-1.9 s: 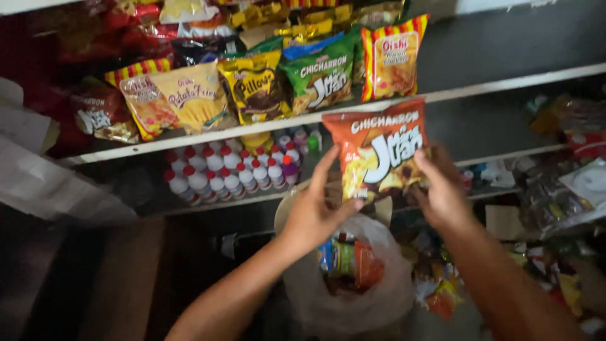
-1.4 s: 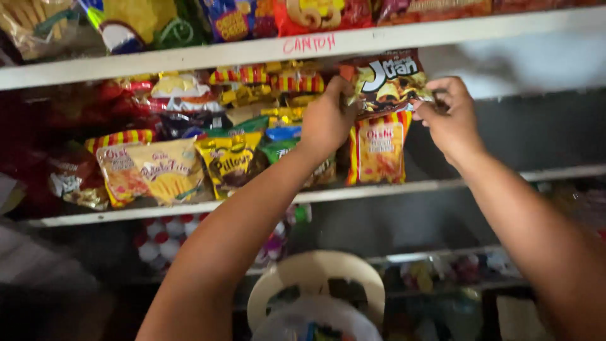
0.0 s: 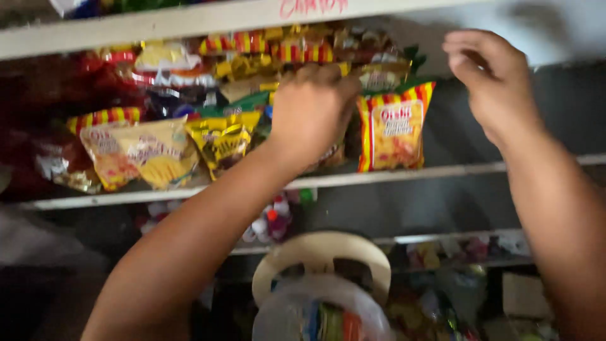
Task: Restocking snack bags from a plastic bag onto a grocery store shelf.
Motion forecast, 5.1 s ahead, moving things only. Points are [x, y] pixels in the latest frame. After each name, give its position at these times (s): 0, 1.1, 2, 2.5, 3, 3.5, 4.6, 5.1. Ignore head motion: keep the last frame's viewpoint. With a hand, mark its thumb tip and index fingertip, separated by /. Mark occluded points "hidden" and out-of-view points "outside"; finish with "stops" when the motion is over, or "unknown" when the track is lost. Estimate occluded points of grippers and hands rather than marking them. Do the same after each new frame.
orange Oishi prawn crackers bag: [351, 327] [361, 308] [310, 297] [347, 199] [416, 24] hidden hidden hidden
left hand: [351, 102]/[349, 95] [377, 334]/[362, 316] [293, 307]/[278, 277] [314, 225]/[310, 206] [363, 49]/[386, 35] [346, 16]/[346, 3] [384, 231]/[384, 224] [366, 327]/[360, 306]
right hand: [448, 63]/[447, 45] outside/[381, 329] [331, 298]/[348, 277] [370, 237]/[402, 167] [427, 37]/outside [393, 12]/outside [421, 220]/[412, 203] [369, 319]/[369, 312]

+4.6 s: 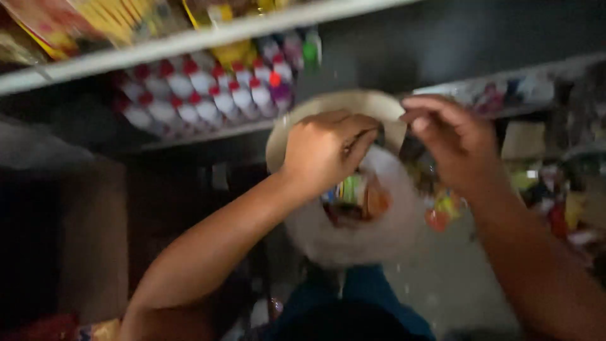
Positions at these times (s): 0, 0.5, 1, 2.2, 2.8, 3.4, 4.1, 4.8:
light green snack bag: [350, 189] [350, 189] [358, 192] [401, 74] outside hidden hidden hidden
left hand: [374, 138]/[375, 130] [353, 226]/[347, 208] [349, 188]/[356, 172] [353, 143]/[310, 45] outside outside outside [367, 214]/[371, 206]
right hand: [417, 122]/[409, 102] [355, 219]/[356, 213] [357, 233]/[353, 223] [461, 95]/[443, 87] outside outside outside [401, 205]/[395, 201]

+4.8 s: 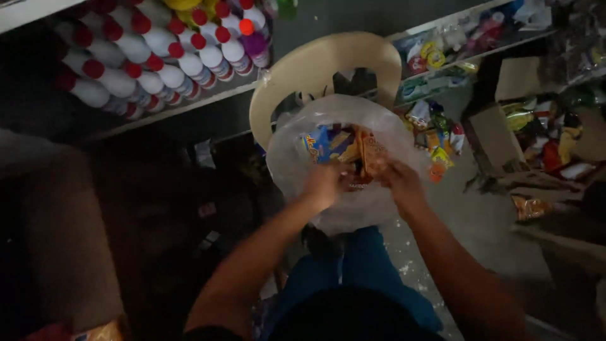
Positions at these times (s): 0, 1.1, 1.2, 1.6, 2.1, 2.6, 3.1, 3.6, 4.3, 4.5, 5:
red-and-yellow striped Oishi prawn crackers bag: [372, 155] [355, 175] [345, 178] [280, 194] [171, 118] outside outside outside hidden hidden hidden
blue Mr. Chips bag: [316, 144] [316, 144] [316, 144] [316, 144] [316, 144] [316, 144] [316, 144] [316, 144] [316, 144] [307, 148] [292, 154]
left hand: [348, 179]/[351, 170] [359, 189]/[344, 175] [344, 193]/[321, 169] [269, 206]/[228, 190] [157, 191]/[112, 156] outside outside outside [207, 63]/[200, 52] [312, 130]/[309, 119] [313, 166]/[286, 150]
right hand: [382, 165]/[377, 161] [369, 190]/[380, 172] [360, 188]/[366, 169] [305, 207]/[295, 181] [246, 145]/[236, 94] outside outside outside [221, 71]/[213, 36] [326, 128]/[324, 112] [340, 180]/[338, 168]

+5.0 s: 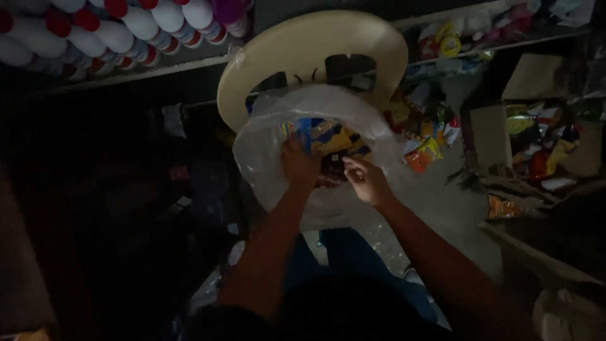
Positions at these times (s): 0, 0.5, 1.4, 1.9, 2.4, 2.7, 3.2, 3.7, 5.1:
blue Mr. Chips bag: [297, 134] [297, 129] [296, 159] outside hidden hidden hidden hidden hidden
navy-and-yellow Piattos cheese bag: [330, 135] [330, 135] [330, 135] [330, 135] [330, 135] [330, 135] [330, 135] [330, 135] [315, 155]
left hand: [319, 152]/[292, 130] [310, 135]/[302, 113] [253, 129]/[254, 137] outside unknown
right hand: [346, 171]/[344, 157] [339, 177]/[336, 165] [306, 193]/[326, 125] unknown

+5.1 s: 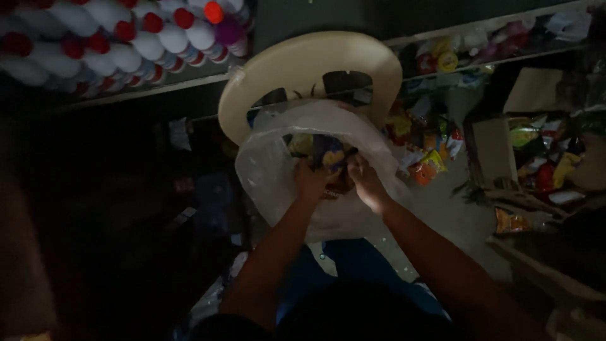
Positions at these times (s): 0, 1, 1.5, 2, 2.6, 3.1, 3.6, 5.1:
red-brown Mang Juan chicharron bag: [274, 238] [274, 238] [274, 238] [274, 238] [274, 238] [312, 205] [328, 192] hidden
left hand: [326, 160]/[320, 162] outside unknown

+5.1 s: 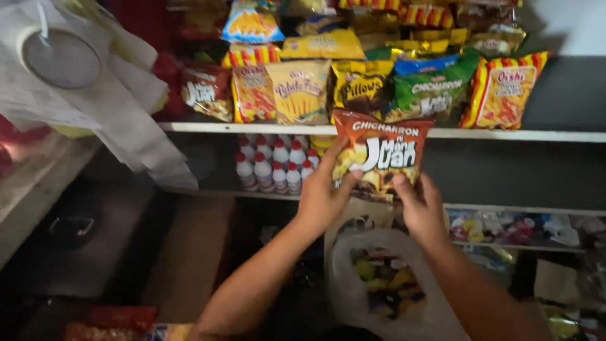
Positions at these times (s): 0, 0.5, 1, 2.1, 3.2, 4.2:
red-brown Mang Juan chicharron bag: [381, 156] [332, 14] [322, 18] hidden hidden hidden
navy-and-yellow Piattos cheese bag: hidden hidden hidden hidden [373, 307] [380, 273]
left hand: [361, 176]/[343, 141] [315, 39]/[300, 1] [321, 33]/[309, 5] [378, 210]/[381, 200] [382, 313]/[377, 302] [386, 262]/[374, 247]
right hand: [397, 179]/[399, 170] [362, 43]/[376, 6] [345, 32]/[344, 11] [418, 201]/[406, 192] [381, 331]/[379, 323] [385, 288]/[391, 266]

